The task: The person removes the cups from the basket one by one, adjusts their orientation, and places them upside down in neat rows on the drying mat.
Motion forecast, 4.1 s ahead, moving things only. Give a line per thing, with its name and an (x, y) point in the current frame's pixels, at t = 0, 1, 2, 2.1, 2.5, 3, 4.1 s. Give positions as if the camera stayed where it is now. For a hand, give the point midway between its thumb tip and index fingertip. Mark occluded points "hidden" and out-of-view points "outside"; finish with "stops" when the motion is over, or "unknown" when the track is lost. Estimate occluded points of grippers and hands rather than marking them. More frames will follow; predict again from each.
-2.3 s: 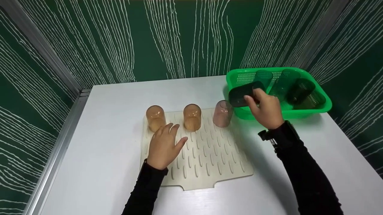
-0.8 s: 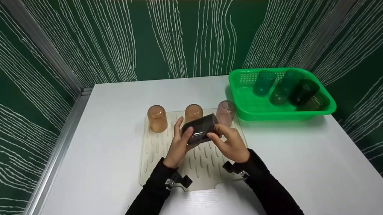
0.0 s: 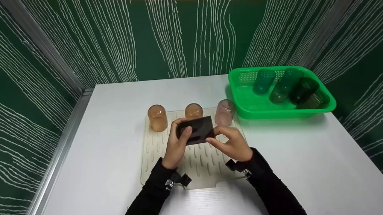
dark gray plastic cup: (195, 131) (165, 131) (160, 137) stops
left hand: (196, 122) (173, 122) (174, 129) (174, 129) (174, 129) (174, 128) (162, 123)
right hand: (216, 138) (237, 122) (239, 125) (238, 126) (237, 126) (237, 127) (244, 115)

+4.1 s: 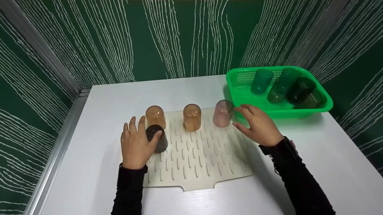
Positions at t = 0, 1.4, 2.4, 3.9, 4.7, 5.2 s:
pink translucent cup: (279, 91) (277, 92) (278, 98) (205, 121) (194, 133) (192, 132)
left hand: (160, 124) (161, 126) (165, 127) (187, 125) (197, 128) (196, 128)
right hand: (243, 115) (288, 96) (286, 96) (223, 125) (215, 138) (224, 134)

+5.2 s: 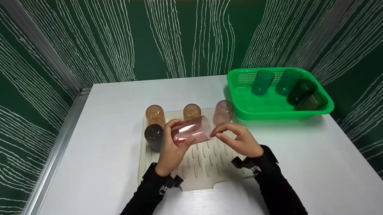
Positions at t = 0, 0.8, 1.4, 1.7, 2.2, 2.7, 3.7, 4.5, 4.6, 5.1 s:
left hand: (196, 127) (203, 131) (209, 130) (210, 129) (209, 128) (196, 127) (168, 123) (163, 123) stops
right hand: (223, 134) (250, 121) (248, 123) (248, 123) (247, 124) (245, 125) (257, 111) (303, 89) (304, 91) (313, 98)

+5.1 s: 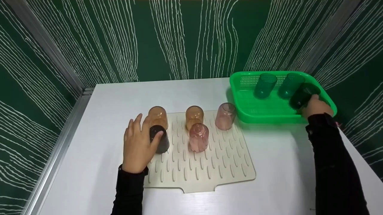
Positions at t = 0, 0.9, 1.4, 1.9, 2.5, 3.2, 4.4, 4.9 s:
brown translucent cup: (315, 106) (298, 101) (269, 94) (234, 111) (208, 130) (199, 137) (211, 140) (226, 141)
left hand: (165, 124) (168, 125) (177, 125) (189, 126) (202, 130) (203, 131) (217, 134) (238, 137)
right hand: (316, 102) (307, 98) (283, 96) (249, 116) (226, 136) (219, 146) (245, 128) (254, 128)

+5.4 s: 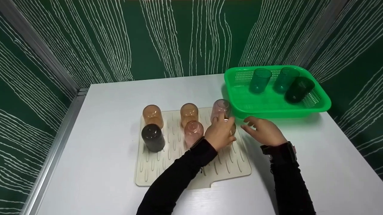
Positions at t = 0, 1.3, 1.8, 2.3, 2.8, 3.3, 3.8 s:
left hand: (242, 128) (243, 125) (237, 126) (205, 123) (178, 126) (170, 128) (170, 127)
right hand: (250, 123) (249, 124) (248, 125) (249, 125) (249, 124) (252, 122) (271, 94)

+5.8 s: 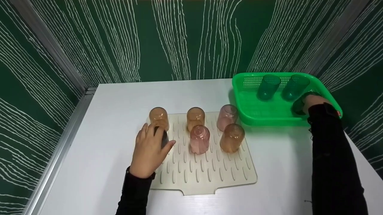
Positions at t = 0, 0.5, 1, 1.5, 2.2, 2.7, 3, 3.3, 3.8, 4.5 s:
dark gray plastic cup: (305, 103) (301, 104) (282, 93) (237, 112) (214, 120) (205, 127) (197, 134) (196, 136) (185, 138) (162, 145)
left hand: (178, 134) (179, 134) (179, 134) (184, 133) (190, 132) (194, 127) (197, 127) (198, 128) (188, 130) (170, 137)
right hand: (308, 105) (309, 98) (293, 94) (253, 117) (232, 126) (224, 134) (216, 142) (214, 144) (223, 141) (255, 115)

